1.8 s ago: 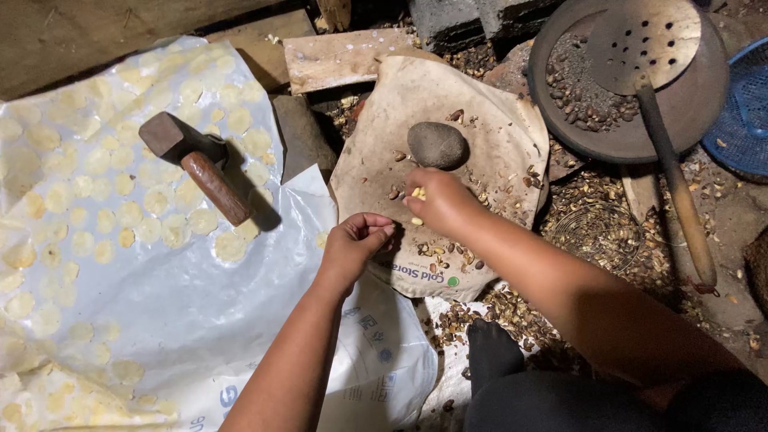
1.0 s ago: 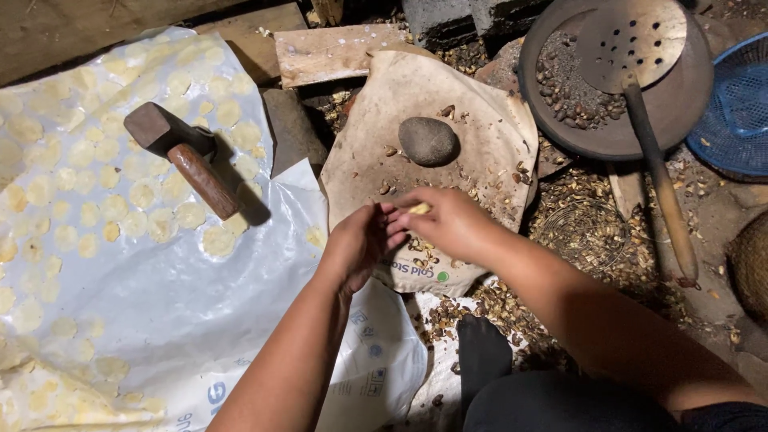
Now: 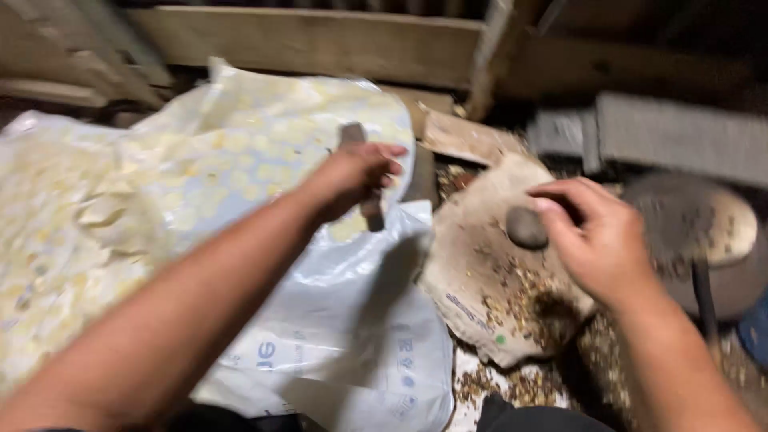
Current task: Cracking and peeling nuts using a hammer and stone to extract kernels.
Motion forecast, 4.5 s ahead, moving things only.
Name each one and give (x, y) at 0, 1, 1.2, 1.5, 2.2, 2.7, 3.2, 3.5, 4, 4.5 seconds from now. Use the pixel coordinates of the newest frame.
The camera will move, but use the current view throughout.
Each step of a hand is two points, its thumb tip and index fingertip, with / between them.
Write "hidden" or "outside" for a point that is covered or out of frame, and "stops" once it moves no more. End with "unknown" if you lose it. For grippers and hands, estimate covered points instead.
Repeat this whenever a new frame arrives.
hammer with wooden handle: (362, 180) (339, 209) (325, 187) (321, 219) (316, 225) (332, 209) (309, 223) (305, 224) (294, 219) (289, 224)
handful of pale peeled kernels: (409, 267) (336, 229) (342, 230) (325, 229) (286, 228) (258, 226) stops
left hand: (384, 154)/(401, 152) (303, 227)/(305, 222) (308, 227)/(309, 224) (261, 209)/(259, 204) (256, 203)/(252, 200) (300, 227)/(300, 228) (243, 211)/(242, 205) (239, 205)/(234, 204) (271, 219)/(260, 202) (233, 209)/(233, 209)
right hand: (546, 210)/(537, 193) (331, 223)/(351, 227) (309, 204)/(319, 222) (317, 234)/(341, 234) (312, 241)/(335, 238) (327, 225)/(353, 227) (306, 237)/(329, 237) (304, 241)/(326, 235) (292, 241)/(308, 243) (291, 240)/(315, 226)

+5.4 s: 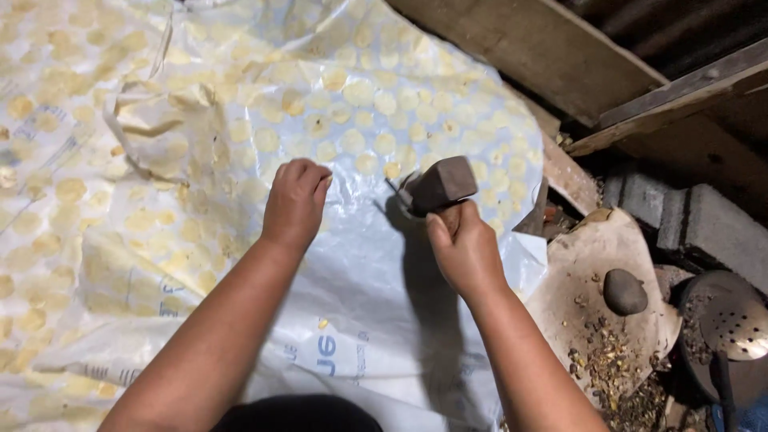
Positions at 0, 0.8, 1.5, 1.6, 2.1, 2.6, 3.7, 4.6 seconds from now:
hammer with wooden handle: (443, 203) (510, 155) (415, 190) (440, 170) (405, 200) (403, 179) (378, 191) (407, 178)
left hand: (330, 181)/(328, 176) (390, 193)/(392, 187) (348, 189)/(357, 186) (369, 196)/(378, 183) (314, 198)/(316, 183) (337, 194)/(351, 191) (307, 241)/(302, 219) (337, 189)/(343, 161)
right hand: (429, 224)/(451, 223) (481, 180)/(468, 187) (405, 208)/(426, 208) (420, 192)/(438, 194) (401, 217)/(419, 218) (397, 200)/(419, 201) (374, 212)/(398, 203) (388, 204)/(408, 206)

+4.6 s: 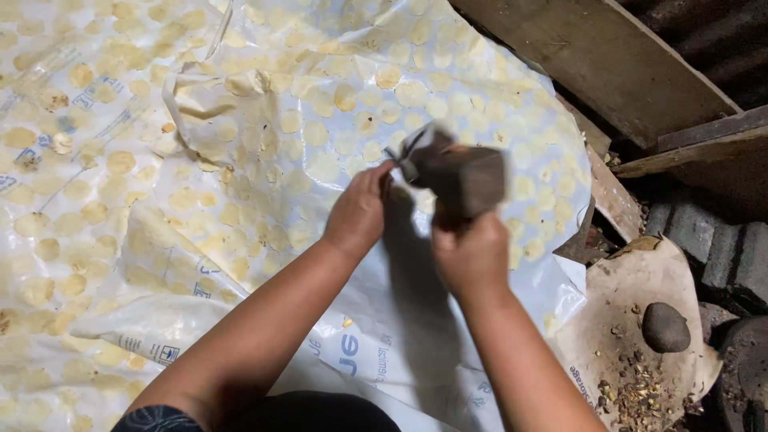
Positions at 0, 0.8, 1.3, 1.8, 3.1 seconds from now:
hammer with wooden handle: (460, 188) (443, 170) (450, 175) (399, 174) (485, 244)
white plastic sheet with flattened chips: (306, 192) (306, 192) (306, 192) (309, 193) (331, 184)
left hand: (382, 190)/(391, 162) (343, 340)/(344, 337) (368, 185)/(376, 160) (295, 169)/(290, 137) (355, 102)/(339, 74)
right hand: (437, 213)/(457, 216) (436, 193)/(455, 203) (426, 197)/(451, 206) (393, 195)/(418, 192) (479, 256)/(501, 256)

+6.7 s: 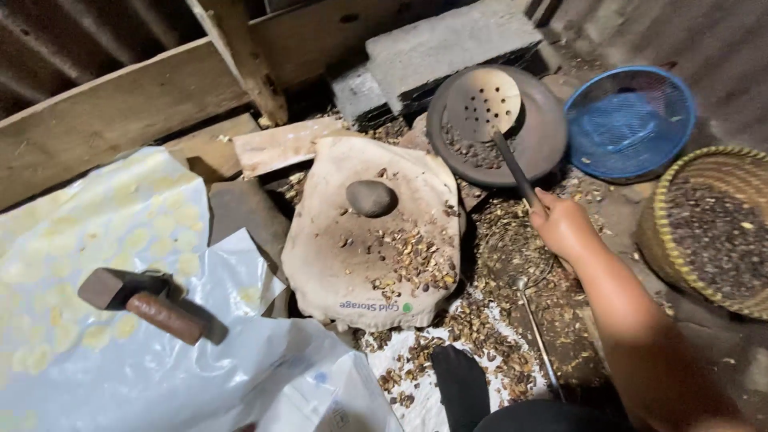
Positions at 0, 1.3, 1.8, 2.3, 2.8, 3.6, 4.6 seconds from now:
small nut kernel: hidden hidden hidden (384, 315) (375, 308) (359, 296) hidden
left hand: outside/(280, 415) (341, 282)/(339, 280) (382, 293)/(388, 278) (377, 305)/(388, 294) (341, 317)/(345, 311) (355, 296)/(359, 289) outside
right hand: (533, 214)/(538, 193) (391, 271)/(378, 261) (408, 259)/(402, 256) (396, 265)/(389, 260) (358, 285)/(359, 278) (364, 284)/(361, 281) (190, 331)/(178, 319)

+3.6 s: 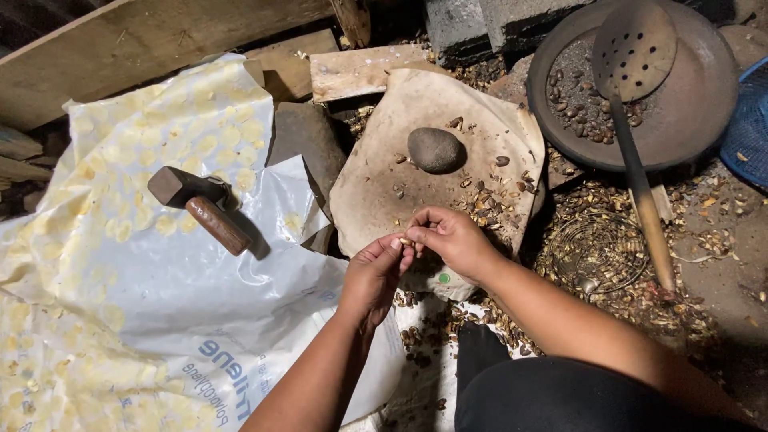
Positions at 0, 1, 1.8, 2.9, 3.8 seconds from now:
hammer with wooden handle: (198, 206) (198, 206) (257, 171) (245, 171) (224, 150)
small nut kernel: (404, 242) hidden hidden (256, 190) hidden
left hand: (400, 241)/(407, 236) (32, 238)/(54, 224) (260, 196)/(264, 192) (245, 191)/(247, 188) (238, 274)/(213, 231)
right hand: (411, 232)/(410, 228) (241, 232)/(233, 218) (247, 194)/(278, 195) (236, 192)/(263, 206) (228, 177)/(249, 163)

